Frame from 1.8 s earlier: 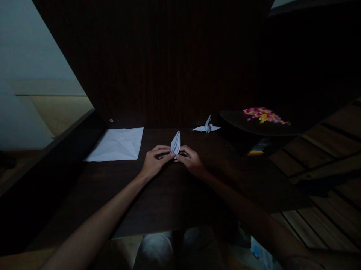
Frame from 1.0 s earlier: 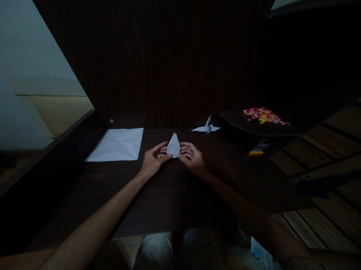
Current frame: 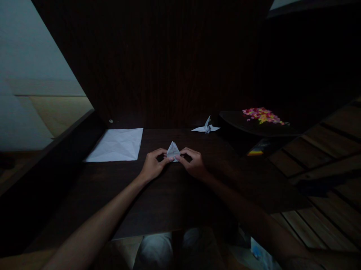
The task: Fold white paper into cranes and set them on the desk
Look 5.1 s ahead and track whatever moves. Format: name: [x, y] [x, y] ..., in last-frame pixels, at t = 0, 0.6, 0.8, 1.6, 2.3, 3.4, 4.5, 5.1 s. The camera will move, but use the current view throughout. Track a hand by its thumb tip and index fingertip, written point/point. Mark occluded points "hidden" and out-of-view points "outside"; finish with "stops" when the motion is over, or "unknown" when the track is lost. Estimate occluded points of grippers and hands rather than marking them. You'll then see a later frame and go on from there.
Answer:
white paper crane: [173, 152] [173, 153] [173, 154] [174, 161] [173, 174] [174, 150] stops
left hand: [173, 158]/[172, 156] [173, 158]/[174, 145] [173, 158]/[176, 148] [176, 160]/[177, 157] [179, 166]/[176, 169] [174, 158]/[169, 147] [171, 156]/[172, 155] [173, 157]/[164, 151]
right hand: [177, 157]/[178, 158] [177, 157]/[176, 151] [178, 156]/[175, 151] [177, 156]/[179, 147] [176, 157]/[180, 162] [176, 157]/[178, 145] [180, 154]/[177, 155] [177, 157]/[184, 151]

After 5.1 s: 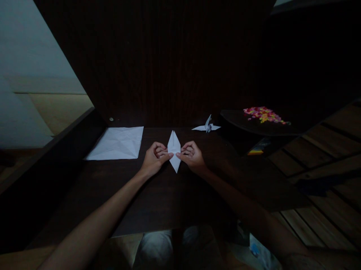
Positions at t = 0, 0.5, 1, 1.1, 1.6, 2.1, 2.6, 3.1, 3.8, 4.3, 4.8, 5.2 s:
left hand: [173, 156]/[164, 150] [173, 157]/[163, 149] [172, 153]/[169, 152] [173, 154]/[172, 151] [173, 154]/[176, 151] [172, 155]/[174, 150] [173, 153]/[173, 146] [171, 153]/[168, 140] [171, 152]/[170, 146] [170, 152]/[172, 149] [169, 153]/[173, 151] [173, 153]/[166, 147]
right hand: [177, 155]/[185, 150] [177, 156]/[181, 151] [179, 152]/[178, 151] [179, 154]/[177, 153] [177, 155]/[176, 151] [178, 153]/[181, 141] [178, 152]/[178, 145] [178, 152]/[178, 138] [178, 153]/[179, 138] [179, 152]/[175, 151] [180, 153]/[177, 154] [177, 154]/[181, 151]

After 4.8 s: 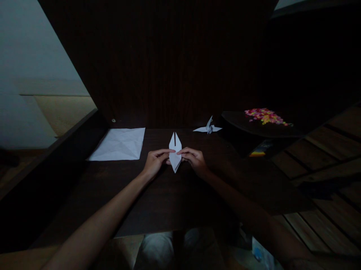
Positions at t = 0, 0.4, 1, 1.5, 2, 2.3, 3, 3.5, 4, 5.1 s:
white paper crane: [175, 153] [175, 153] [178, 156] [176, 156] [175, 155] [173, 155] [176, 152] [176, 152] [176, 152] [175, 161]
left hand: [171, 154]/[174, 152] [175, 154]/[168, 148] [176, 157]/[166, 150] [176, 156]/[169, 147] [177, 157]/[175, 159] [176, 156]/[172, 160] [176, 156]/[175, 156] [177, 159]/[175, 156] [178, 160]/[175, 154] [179, 163]/[180, 159]
right hand: [182, 154]/[178, 155] [179, 156]/[182, 152] [181, 154]/[187, 149] [179, 155]/[181, 157] [179, 156]/[180, 159] [177, 160]/[179, 158] [181, 153]/[181, 155] [180, 152]/[180, 154] [180, 153]/[179, 154] [183, 153]/[179, 150]

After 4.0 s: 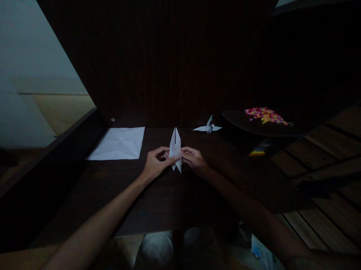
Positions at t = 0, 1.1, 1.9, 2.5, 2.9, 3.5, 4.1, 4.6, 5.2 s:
white paper crane: [175, 151] [174, 160] [176, 152] [176, 162] [175, 164] [175, 164] [174, 164] [173, 164] [171, 160]
left hand: [178, 159]/[175, 154] [178, 162]/[180, 158] [176, 156]/[172, 150] [178, 161]/[180, 159] [177, 164]/[180, 160] [177, 164]/[178, 162] [179, 165]/[179, 162] [180, 165]/[179, 165] [178, 159]/[177, 158]
right hand: [180, 153]/[179, 153] [183, 153]/[179, 149] [178, 155]/[178, 155] [185, 148]/[182, 153] [184, 157]/[184, 149] [184, 157]/[186, 153] [185, 156]/[186, 153] [183, 160]/[185, 154] [185, 154]/[183, 153]

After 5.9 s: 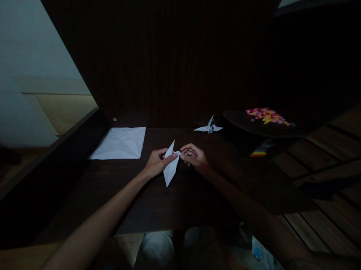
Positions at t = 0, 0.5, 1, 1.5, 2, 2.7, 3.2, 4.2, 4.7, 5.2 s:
white paper crane: [171, 163] [170, 163] [169, 165] [172, 160] [173, 162] [177, 161] [178, 151] [176, 155] [176, 157] [179, 158]
left hand: [178, 156]/[176, 157] [178, 156]/[176, 157] [178, 156]/[177, 158] [176, 153]/[176, 152] [177, 157]/[175, 156] [179, 160]/[178, 155] [174, 154]/[173, 147] [176, 158]/[175, 146] [176, 161]/[174, 145] [178, 162]/[177, 150]
right hand: [181, 157]/[181, 153] [180, 156]/[181, 157] [178, 159]/[180, 160] [182, 154]/[183, 157] [182, 152]/[183, 154] [184, 150]/[185, 155] [186, 150]/[185, 151] [181, 147]/[180, 159] [183, 152]/[185, 150] [179, 156]/[180, 152]

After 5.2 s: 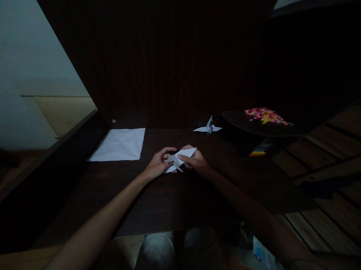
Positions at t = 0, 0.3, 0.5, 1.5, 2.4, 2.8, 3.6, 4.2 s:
left hand: [178, 163]/[177, 151] [178, 162]/[177, 152] [178, 160]/[175, 150] [179, 160]/[176, 163] stops

